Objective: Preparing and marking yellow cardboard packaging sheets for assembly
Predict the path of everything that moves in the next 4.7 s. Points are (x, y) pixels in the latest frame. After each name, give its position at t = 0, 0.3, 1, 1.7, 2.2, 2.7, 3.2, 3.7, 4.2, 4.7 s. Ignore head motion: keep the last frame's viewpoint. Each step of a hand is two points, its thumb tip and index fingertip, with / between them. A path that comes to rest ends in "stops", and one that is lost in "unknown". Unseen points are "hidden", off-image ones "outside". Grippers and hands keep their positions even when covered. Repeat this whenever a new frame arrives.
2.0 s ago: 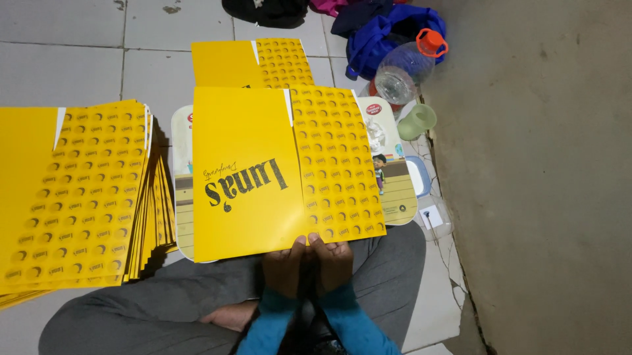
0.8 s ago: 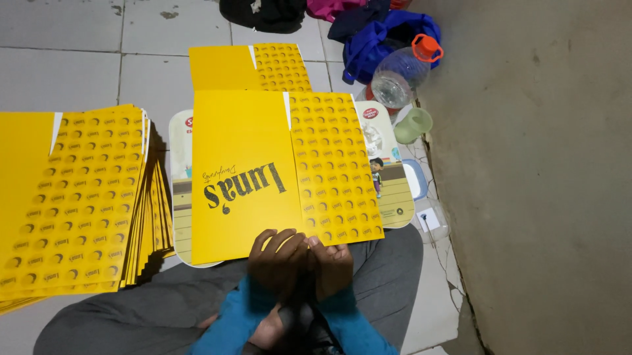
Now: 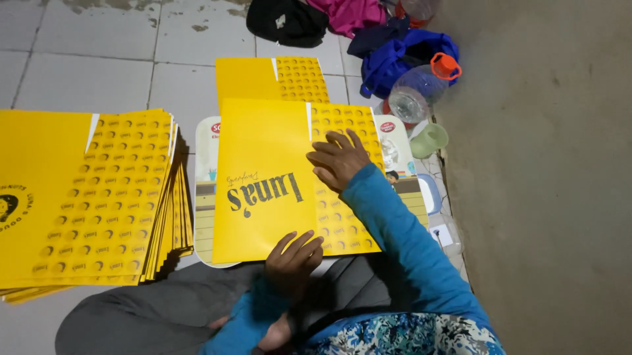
left hand: (322, 253)/(320, 251) (322, 257)/(319, 250) (325, 258)/(321, 250) (320, 255)/(321, 250) (324, 235)/(321, 228) (316, 231)/(320, 216) (313, 228)/(320, 216) (322, 233)/(321, 204) stops
right hand: (316, 169)/(310, 155) (313, 162)/(309, 158) (314, 162)/(311, 158) (317, 161)/(313, 157) (311, 162)/(315, 156) (306, 169)/(313, 157) (305, 175)/(310, 157) (308, 176)/(313, 154) (316, 174)/(312, 138) (388, 161)/(388, 146)

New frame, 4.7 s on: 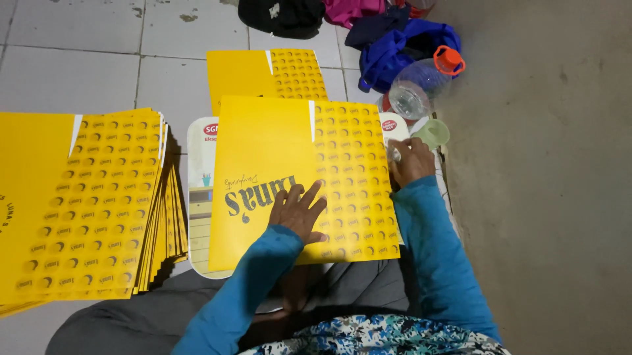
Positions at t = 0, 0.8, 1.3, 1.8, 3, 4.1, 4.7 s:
small white wiping cloth: (396, 153) (344, 173) (343, 153) (345, 172) (346, 163) (344, 148) (345, 168)
left hand: (324, 236)/(321, 206) (324, 235)/(322, 207) (323, 236)/(322, 207) (324, 235)/(323, 206) (325, 234)/(323, 205) (325, 233)/(322, 206) (323, 233)/(319, 189)
right hand: (387, 161)/(387, 146) (319, 172)/(315, 170) (315, 159)/(314, 161) (318, 179)/(318, 181) (314, 171)/(321, 171) (316, 160)/(313, 153) (318, 181)/(319, 177)

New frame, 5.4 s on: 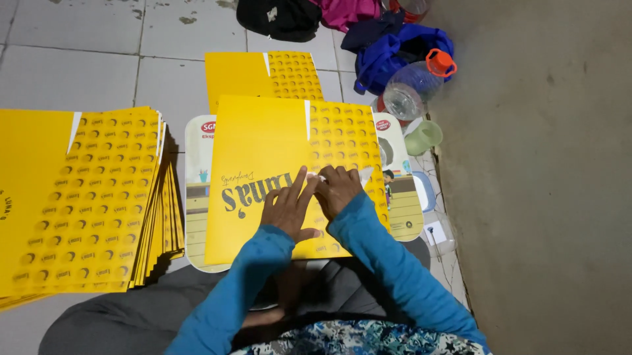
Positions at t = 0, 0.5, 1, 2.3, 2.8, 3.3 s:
small white wiping cloth: (340, 177) (344, 201) (342, 209) (348, 245) (353, 240) (346, 239)
left hand: (318, 231)/(317, 179) (318, 234)/(315, 185) (317, 228)/(314, 186) (316, 213)/(313, 185) (318, 227)/(314, 185) (316, 227)/(315, 182)
right hand: (313, 190)/(317, 191) (316, 215)/(314, 211) (316, 221)/(314, 219) (312, 252)/(319, 255) (321, 249)/(322, 248) (319, 249)/(317, 236)

